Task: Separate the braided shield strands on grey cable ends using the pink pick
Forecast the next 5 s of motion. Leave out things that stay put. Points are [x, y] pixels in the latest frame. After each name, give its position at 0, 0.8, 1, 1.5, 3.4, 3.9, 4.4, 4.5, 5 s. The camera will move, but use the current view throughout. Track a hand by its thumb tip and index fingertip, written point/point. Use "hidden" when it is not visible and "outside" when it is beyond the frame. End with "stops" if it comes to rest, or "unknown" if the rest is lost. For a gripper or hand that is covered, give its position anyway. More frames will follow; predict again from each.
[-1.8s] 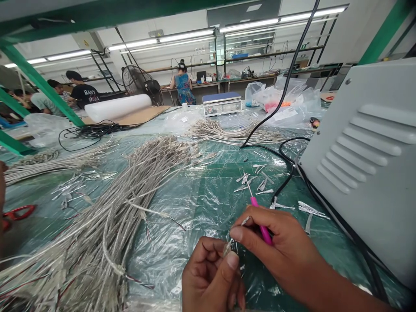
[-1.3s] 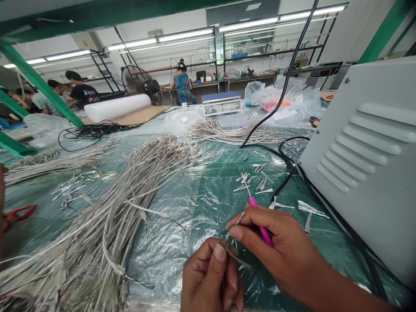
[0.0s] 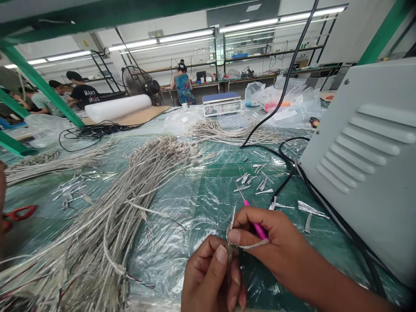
pink-handled pick: [254, 220] [296, 233] [296, 233] [297, 233] [274, 225] [268, 228] [264, 222] [263, 221] [306, 217]
grey braided cable: [230, 248] [227, 245] [227, 245] [227, 245] [240, 249] [232, 253] [233, 246] [231, 244] [225, 244]
left hand: [223, 245]/[233, 264] [226, 245]/[227, 252] stops
right hand: [228, 228]/[236, 243] [270, 221]/[256, 231] [267, 221]/[256, 233] [270, 220]/[256, 233] [248, 233]/[249, 240] [237, 232]/[241, 241] [241, 226]/[247, 240] [241, 226]/[246, 240] [312, 187]/[271, 217]

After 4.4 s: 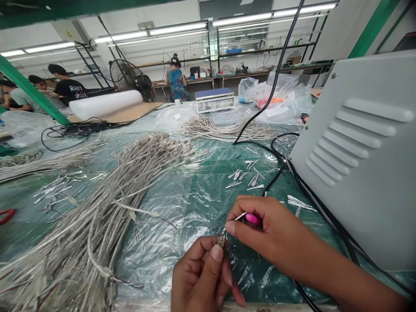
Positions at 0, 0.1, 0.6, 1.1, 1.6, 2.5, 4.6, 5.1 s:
pink-handled pick: [252, 218] [251, 217] [290, 212] [286, 241] [284, 239] [282, 226] [273, 235] [264, 236]
grey braided cable: [221, 243] [219, 242] [214, 241] [215, 241] [216, 241] [218, 242] [231, 253] [228, 253]
right hand: [230, 223]/[235, 237] [229, 223]/[234, 236] [297, 182]/[257, 213] [253, 221]/[240, 244] [249, 219]/[240, 245] [249, 207]/[242, 237] [257, 251]/[248, 251] [252, 253]/[247, 253]

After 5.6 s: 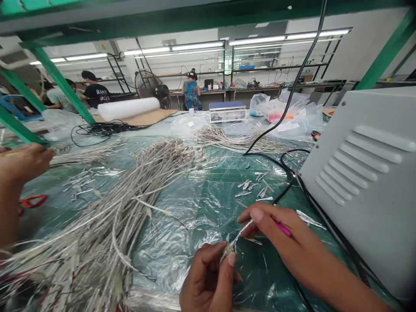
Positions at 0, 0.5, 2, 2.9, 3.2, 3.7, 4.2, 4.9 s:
pink-handled pick: [281, 227] [254, 241] [252, 238] hidden hidden hidden [261, 196] [267, 200]
grey braided cable: [228, 251] [221, 256] outside [184, 273] [185, 271] [216, 253] [201, 272] [203, 277]
left hand: [233, 252]/[227, 248] [232, 258]/[224, 245] [220, 236]/[218, 247] [235, 196]/[234, 195] [238, 201]/[236, 206] [243, 187]/[243, 193] [238, 195]/[242, 207] [252, 205]/[245, 212]
right hand: [249, 212]/[243, 223] [225, 245]/[230, 258] [235, 257]/[228, 240] [236, 210]/[233, 201] [240, 215]/[236, 215] [247, 187]/[240, 195] [250, 200]/[244, 196] [250, 203]/[250, 211]

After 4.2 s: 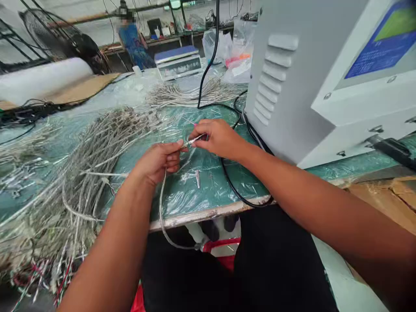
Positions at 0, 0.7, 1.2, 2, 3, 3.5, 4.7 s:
pink-handled pick: [204, 136] [207, 138] [208, 138] [205, 137] [205, 136] [212, 125] [214, 124]
grey braided cable: [161, 204] [161, 206] [161, 204] [159, 203] [158, 202] [159, 207] [155, 212]
left hand: [183, 141]/[187, 150] [192, 144]/[190, 153] [194, 147]/[187, 155] [194, 146]/[188, 154] [193, 148]/[191, 153] [199, 155]/[198, 159] [190, 150]/[191, 150]
right hand: [194, 142]/[190, 141] [194, 144]/[196, 151] [196, 146]/[200, 153] [194, 142]/[197, 147] [192, 142]/[196, 147] [197, 125]/[200, 131] [201, 125]/[198, 125]

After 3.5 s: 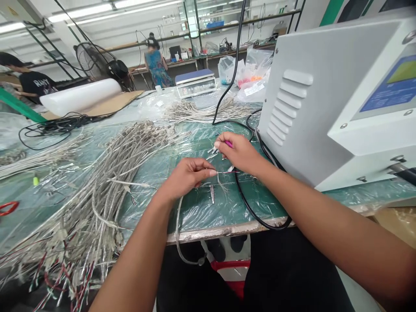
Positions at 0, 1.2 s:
left hand: [216, 173]/[214, 176] [209, 168]/[209, 167]

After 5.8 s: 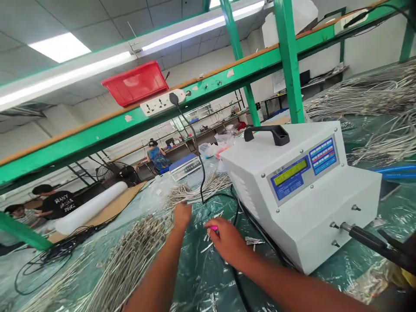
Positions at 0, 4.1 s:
right hand: [204, 229]/[205, 226] [198, 241]/[202, 232]

